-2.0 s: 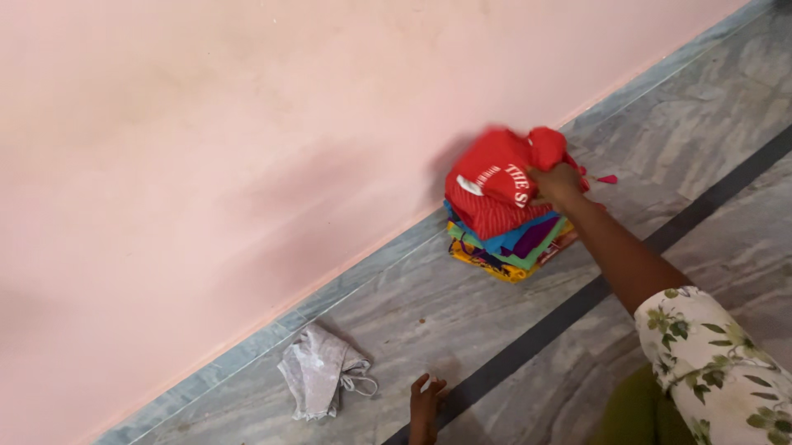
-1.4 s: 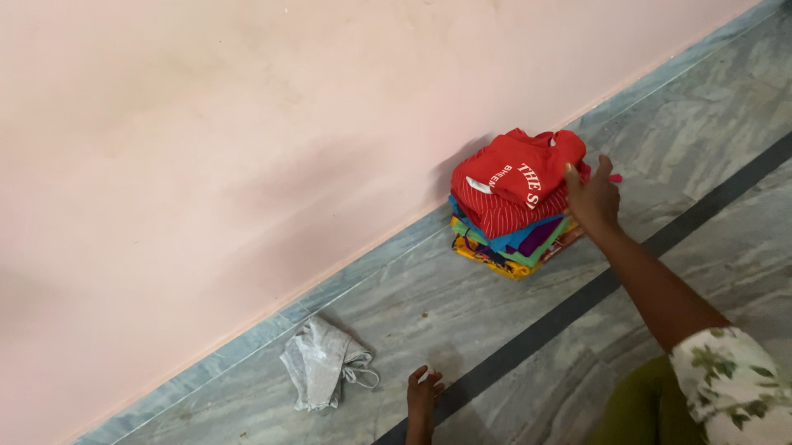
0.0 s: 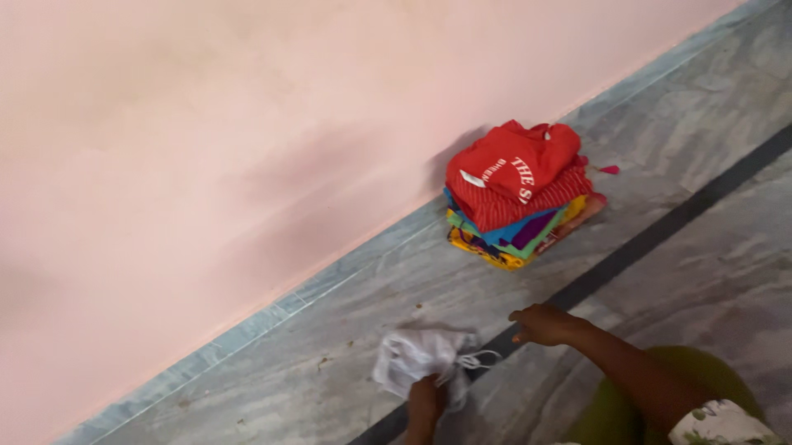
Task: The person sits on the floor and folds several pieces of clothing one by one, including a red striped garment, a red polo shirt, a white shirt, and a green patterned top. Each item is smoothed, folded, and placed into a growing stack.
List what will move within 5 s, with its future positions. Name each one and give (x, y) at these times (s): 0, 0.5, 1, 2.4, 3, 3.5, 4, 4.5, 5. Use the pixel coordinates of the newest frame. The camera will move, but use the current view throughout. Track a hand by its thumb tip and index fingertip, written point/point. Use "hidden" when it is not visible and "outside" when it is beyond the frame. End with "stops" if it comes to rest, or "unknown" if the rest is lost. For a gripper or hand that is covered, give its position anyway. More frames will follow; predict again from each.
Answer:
silvery white blouse: (421, 357) (455, 390) (448, 363) (418, 316) (450, 382) (437, 373) (515, 391) (420, 304) (425, 309)
left hand: (446, 377)/(437, 367) (378, 359)/(389, 349) (440, 362)/(421, 357) (381, 371)/(375, 360) (358, 390)/(342, 356) (353, 364)/(353, 359) (317, 412)/(311, 411) (321, 389)/(309, 388) (394, 393)/(389, 384)
right hand: (515, 342)/(511, 317) (502, 327)/(505, 314) (493, 393)/(489, 353) (518, 285)/(519, 278) (528, 289)/(517, 270) (504, 353)/(491, 334) (617, 351)/(583, 312) (545, 257)/(540, 249) (523, 324)/(524, 317)

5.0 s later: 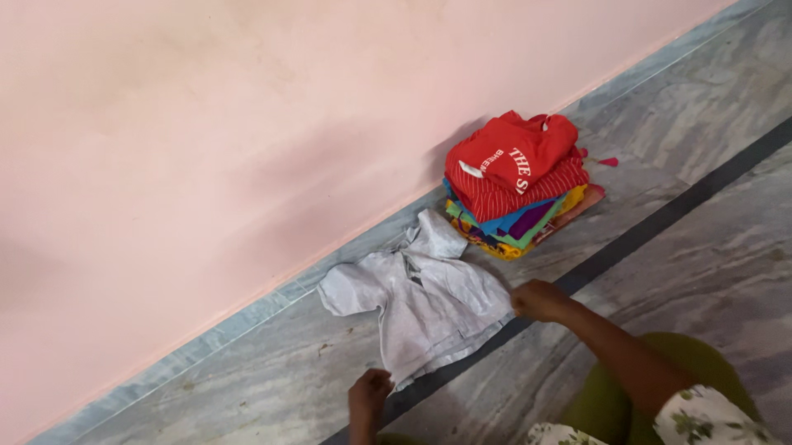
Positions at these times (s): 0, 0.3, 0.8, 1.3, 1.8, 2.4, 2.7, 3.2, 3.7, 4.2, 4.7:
silvery white blouse: (423, 300) (424, 300) (423, 295) (420, 298) (416, 300) (417, 291) (448, 337) (458, 316) (430, 332) (496, 279) (504, 266)
left hand: (392, 383)/(387, 374) (416, 380)/(409, 363) (410, 361)/(407, 359) (388, 379)/(373, 373) (383, 376)/(365, 365) (362, 358)/(350, 343) (350, 371)/(345, 365) (403, 343)/(393, 347) (462, 352)/(443, 331) (503, 371)/(503, 350) (517, 368)/(472, 340)
right hand: (520, 316)/(521, 310) (511, 321)/(506, 308) (505, 302)/(497, 295) (506, 299)/(508, 283) (502, 300)/(497, 292) (501, 273)/(492, 256) (545, 287)/(538, 287) (481, 279)/(487, 270) (453, 347)/(447, 321) (540, 242)/(537, 234) (539, 266)/(530, 255)

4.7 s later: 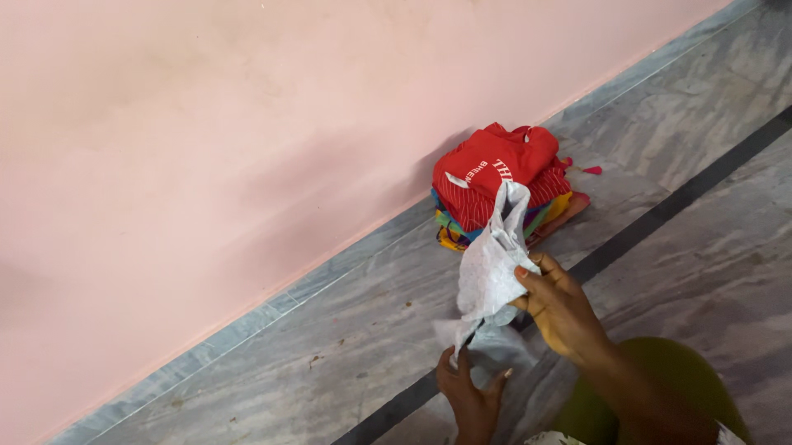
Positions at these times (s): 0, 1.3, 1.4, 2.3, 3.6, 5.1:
silvery white blouse: (493, 272) (454, 341) (448, 342) (410, 339) (430, 341) (448, 357)
left hand: (507, 374)/(463, 347) (434, 373)/(415, 358) (424, 371)/(406, 359) (357, 369)/(371, 354) (450, 377)/(432, 355) (471, 403)/(470, 375)
right hand: (526, 271)/(518, 261) (502, 325)/(502, 321) (513, 361)/(502, 348) (474, 396)/(475, 391) (476, 382)/(472, 358) (463, 332)/(456, 331)

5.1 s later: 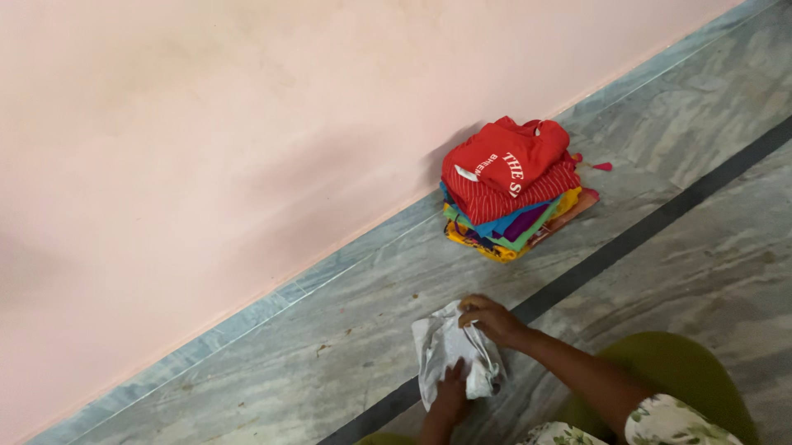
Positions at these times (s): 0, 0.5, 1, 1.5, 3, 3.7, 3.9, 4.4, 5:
silvery white blouse: (454, 350) (454, 344) (475, 351) (480, 377) (299, 353) (306, 356) (300, 350) (293, 365) (293, 365)
left hand: (475, 395)/(475, 368) (463, 378)/(468, 358) (472, 373)/(468, 359) (479, 376)/(474, 376) (318, 366)/(300, 359) (337, 353)/(306, 340) (344, 360)/(293, 344) (356, 337)/(313, 329) (430, 365)/(399, 342)
right hand: (468, 325)/(462, 324) (459, 357)/(455, 357) (485, 333)/(477, 323) (493, 367)/(476, 353) (470, 343)/(463, 324) (481, 357)/(475, 340) (481, 352)/(474, 333) (501, 227)/(524, 197) (522, 125)/(525, 122)

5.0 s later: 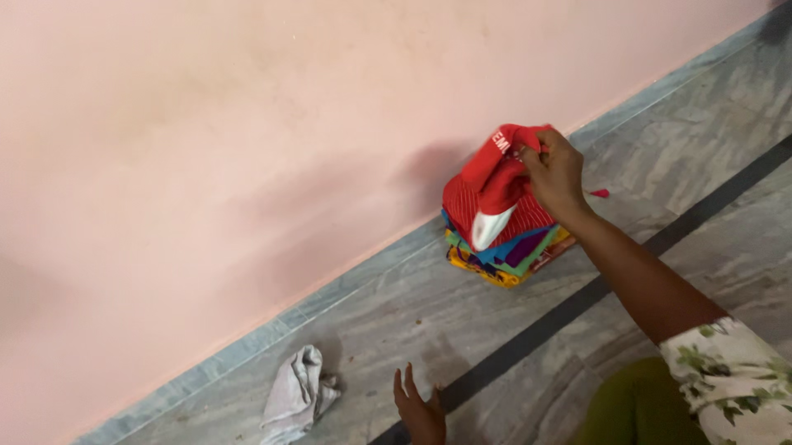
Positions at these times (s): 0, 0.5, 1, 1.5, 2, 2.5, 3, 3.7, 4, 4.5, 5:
red polo shirt with white collar: (500, 179) (476, 371) (469, 368) (457, 344) (440, 313) (439, 345) (445, 352) (455, 361) (469, 380) (470, 383) (469, 370)
left hand: (437, 388)/(406, 363) (410, 373)/(389, 372) (452, 381)/(445, 384) (392, 364)/(400, 360) (358, 347)/(366, 331) (399, 401)/(395, 401) (430, 390)/(406, 362) outside/(443, 425) outside (374, 381)/(371, 387) (369, 372)/(364, 379)
right hand: (524, 151)/(526, 149) (517, 317)/(522, 294) (472, 389)/(460, 355) (506, 275)/(500, 275) (490, 261)/(483, 255) (538, 331)/(542, 327) (494, 341)/(481, 311) (557, 355)/(549, 354) (545, 365)/(550, 362) (496, 335)/(504, 314) (476, 302)/(481, 305)

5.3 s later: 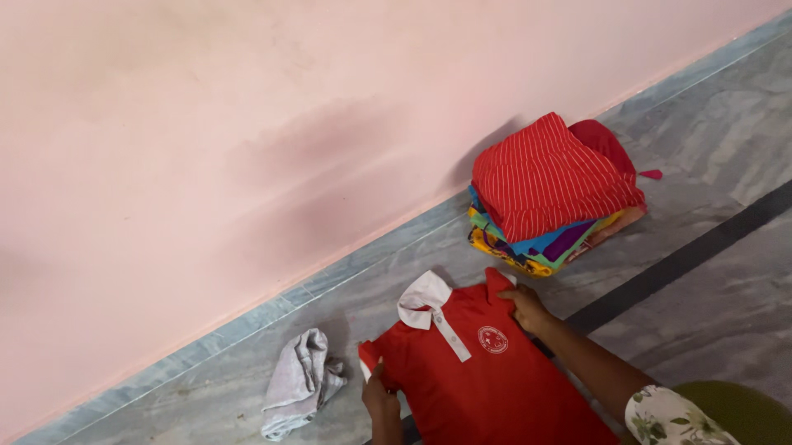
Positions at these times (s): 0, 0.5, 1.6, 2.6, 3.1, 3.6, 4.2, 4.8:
red polo shirt with white collar: (480, 373) (470, 376) (485, 381) (460, 360) (465, 365) (470, 353) (473, 338) (470, 348)
left hand: (379, 363)/(377, 363) (452, 354)/(442, 346) (454, 384)/(465, 370) (416, 430)/(426, 417) (431, 395)/(436, 384) (500, 427)/(482, 370) (473, 371)/(467, 374) (441, 363)/(439, 374)
right hand: (495, 289)/(496, 280) (450, 344)/(447, 337) (480, 345)/(462, 322) (522, 392)/(512, 383) (540, 444)/(526, 436) (544, 414)/(527, 404) (509, 301)/(514, 277) (486, 390)/(478, 384)

